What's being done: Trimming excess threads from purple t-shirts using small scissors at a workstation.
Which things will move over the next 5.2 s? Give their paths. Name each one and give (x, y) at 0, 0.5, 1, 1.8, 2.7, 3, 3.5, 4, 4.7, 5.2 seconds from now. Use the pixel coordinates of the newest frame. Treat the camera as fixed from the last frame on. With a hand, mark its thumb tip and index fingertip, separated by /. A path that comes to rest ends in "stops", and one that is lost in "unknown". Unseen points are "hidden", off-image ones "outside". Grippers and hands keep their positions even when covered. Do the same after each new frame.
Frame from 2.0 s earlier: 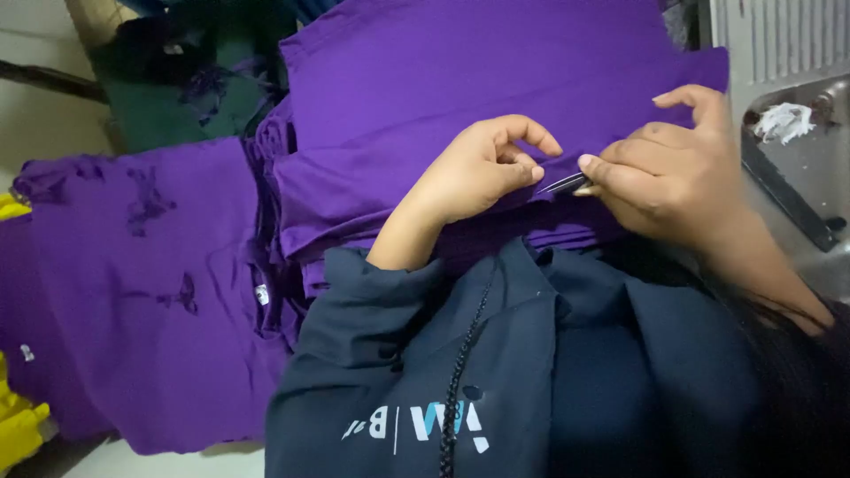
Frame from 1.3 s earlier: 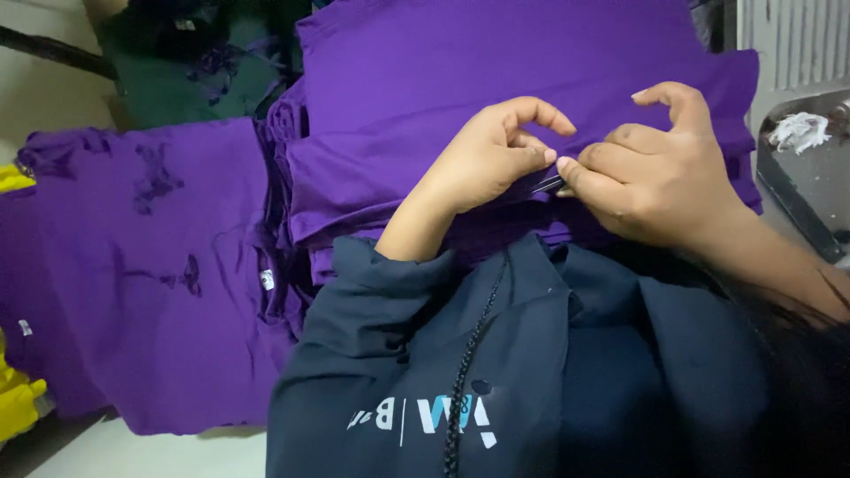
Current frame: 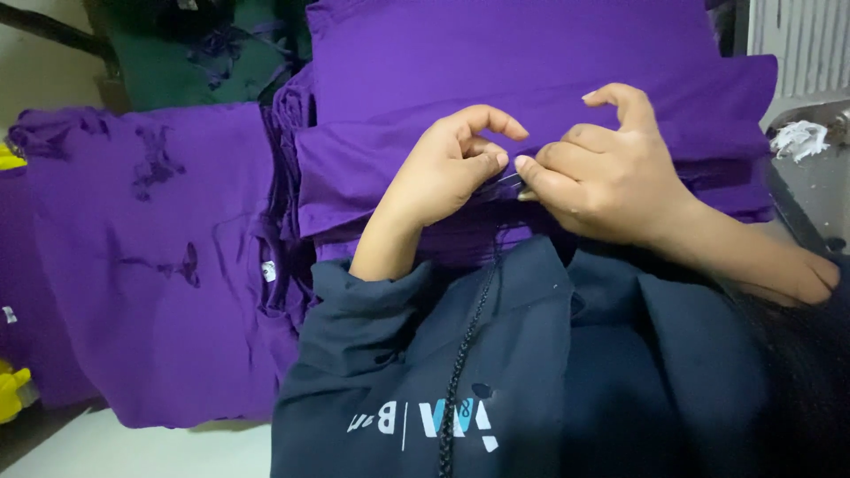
small thread snips: (509, 183) (519, 187) (512, 185) (494, 180) (470, 192) (461, 195) (448, 191) (440, 197) (427, 199) (410, 194)
purple t-shirt: (542, 122) (542, 126) (538, 127) (523, 132) (503, 140) (500, 137) (483, 138) (470, 142) (459, 142) (444, 142)
left hand: (502, 158)/(523, 141) (506, 162)/(524, 146) (501, 156)/(518, 140) (464, 172)/(484, 155) (464, 164)/(478, 149) (455, 161)/(470, 142) (413, 188)/(429, 160) (421, 181)/(436, 165) (417, 173)/(430, 158) (410, 160)/(420, 141)
right hand: (515, 170)/(531, 169) (525, 179)/(538, 173) (515, 170)/(535, 171) (509, 164)/(515, 164) (475, 169)/(491, 176) (471, 167)/(485, 178) (454, 163)/(472, 176) (445, 174)/(462, 184) (433, 174)/(442, 180) (422, 166)/(422, 179)

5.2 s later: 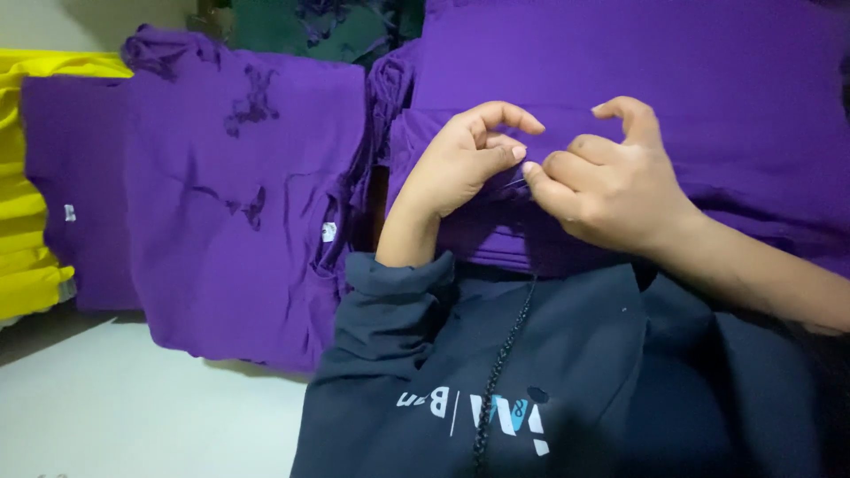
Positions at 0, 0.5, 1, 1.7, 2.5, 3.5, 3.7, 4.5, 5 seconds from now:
small thread snips: (519, 183) (525, 176) (536, 181) (519, 187) (499, 179) (517, 193) (508, 196) (511, 180) (527, 183)
purple t-shirt: (568, 139) (545, 138) (553, 135) (551, 132) (534, 123) (537, 144) (531, 143) (523, 142) (534, 144)
left hand: (523, 151)/(538, 133) (484, 181)/(506, 161) (499, 176)/(519, 160) (500, 175)/(514, 158) (498, 156)/(514, 139) (487, 191)/(502, 170) (497, 188)/(510, 168) (470, 202)/(483, 179) (486, 199)/(499, 178)
right hand: (542, 158)/(535, 172) (540, 154)/(546, 162) (543, 161)/(563, 168) (537, 170)/(537, 170) (511, 149)/(512, 164) (526, 161)/(543, 183) (519, 173)/(522, 184) (518, 161)/(529, 165) (531, 169)/(543, 165)

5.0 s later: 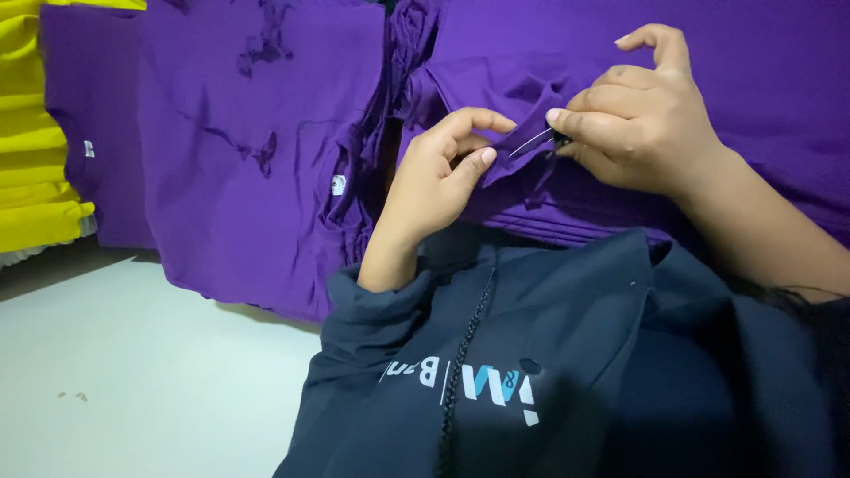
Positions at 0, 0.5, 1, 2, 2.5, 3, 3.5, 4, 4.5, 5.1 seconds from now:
small thread snips: (541, 141) (548, 144) (535, 162) (519, 176) (520, 180) (509, 186) (511, 175) (526, 170) (530, 168) (709, 174)
purple t-shirt: (551, 96) (552, 98) (556, 102) (555, 107) (551, 112) (548, 109) (543, 109) (545, 109) (551, 105) (605, 113)
left hand: (494, 153)/(510, 132) (496, 158)/(515, 137) (510, 159)/(526, 137) (526, 152)/(529, 129) (525, 149)/(531, 127) (524, 141)/(521, 124) (517, 126)/(502, 118) (511, 119)/(491, 121) (517, 119)/(495, 121) (519, 128)/(504, 111)
right hand: (546, 126)/(559, 121) (550, 139)/(563, 125) (547, 135)/(553, 144) (531, 154)/(540, 163) (530, 149)/(540, 167) (523, 163)/(523, 166) (518, 176)/(529, 154) (533, 173)/(550, 157) (532, 182)/(550, 160) (690, 195)/(725, 154)

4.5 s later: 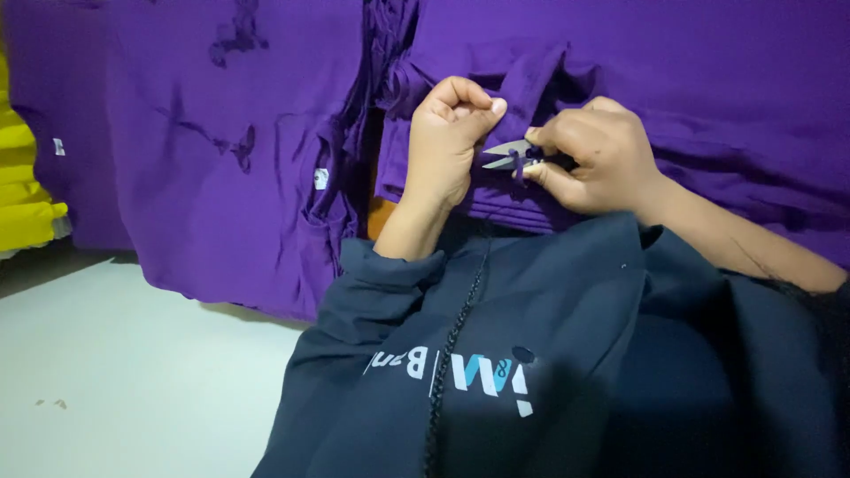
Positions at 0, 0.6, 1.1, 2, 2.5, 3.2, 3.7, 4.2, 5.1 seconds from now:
small thread snips: (518, 155) (696, 158) outside outside outside hidden hidden (786, 106) outside
purple t-shirt: (538, 90) (625, 83) (692, 133) (811, 138) (787, 134) (692, 161) (691, 147) (691, 161) (657, 129)
left hand: (505, 105)/(482, 108) (507, 111)/(491, 95) (436, 23)/(429, 10) (412, 121)/(430, 65) (385, 126)/(408, 71) (392, 152)/(435, 154) (403, 165)/(424, 169) (532, 101)/(502, 43) (784, 228)/(837, 185)
right hand: (520, 169)/(538, 147) (677, 179)/(711, 138) outside outside outside unknown

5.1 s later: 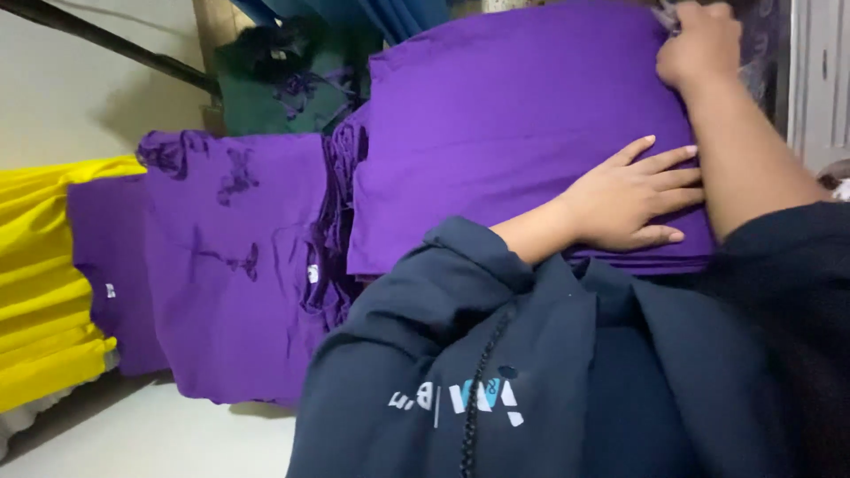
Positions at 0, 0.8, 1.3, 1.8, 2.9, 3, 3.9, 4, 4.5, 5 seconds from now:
small thread snips: (669, 17) (749, 13) (677, 158) (756, 120) (764, 115) (760, 122) (756, 126) (765, 134) (844, 146) (844, 141)
purple t-shirt: (525, 73) (548, 77) (642, 93) (654, 93) (601, 75) (594, 79) (586, 81) (583, 88) (598, 107) (600, 121)
left hand: (685, 237)/(715, 193) (625, 160)/(641, 166) (629, 141)/(635, 137) (634, 144)/(636, 142) (662, 161)/(657, 160) (673, 174)/(662, 173) (600, 113)/(585, 74) (557, 102)/(535, 50) (351, 111)/(352, 99) (395, 135)/(378, 101)
right hand: (688, 26)/(682, 12) (720, 18)/(734, 20) (641, 147)/(666, 152) (710, 113)/(698, 121) (718, 113)/(734, 117) (724, 108)/(749, 112) (720, 122)/(729, 117) (733, 128)/(739, 125) (839, 124)/(830, 122) (824, 127)/(831, 116)

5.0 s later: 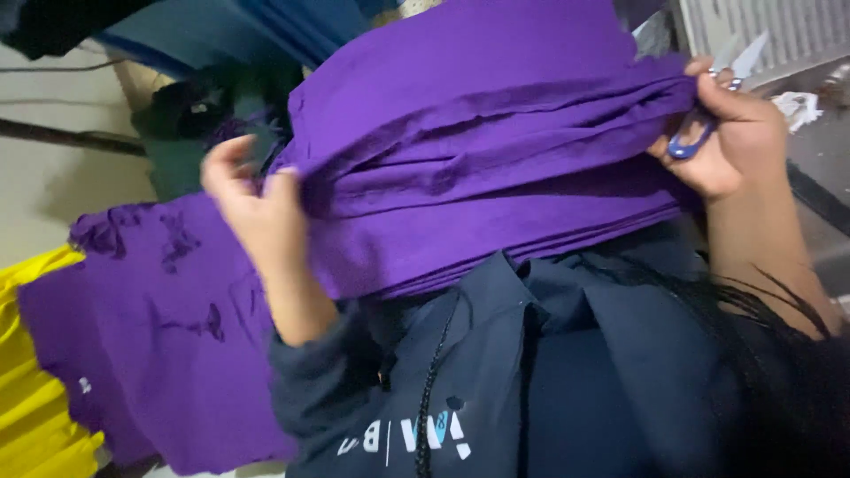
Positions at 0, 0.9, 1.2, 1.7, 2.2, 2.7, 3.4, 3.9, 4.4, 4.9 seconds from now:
small thread snips: (717, 85) (718, 71) (654, 61) (663, 128) (666, 133) (650, 133) (636, 138) (632, 144) (625, 142) (622, 141)
purple t-shirt: (491, 119) (467, 116) (446, 115) (472, 122) (471, 120) (469, 118) (465, 120) (463, 122) (460, 123) (458, 127)
left hand: (299, 179)/(271, 151) (634, 127)/(637, 124) (618, 106)/(630, 128) (619, 129)/(605, 158) (613, 137)/(604, 157) (609, 133)/(600, 154) (616, 148)/(626, 139) (632, 141)/(603, 153) (633, 153)/(603, 166) (619, 159)/(611, 158)
right hand: (698, 76)/(699, 65) (666, 89)/(655, 54) (628, 80)/(615, 74) (654, 148)/(646, 116) (651, 156)/(659, 130) (636, 150)/(651, 138) (624, 149)/(647, 151) (613, 149)/(636, 138) (610, 146)/(630, 141) (610, 143)/(623, 144)

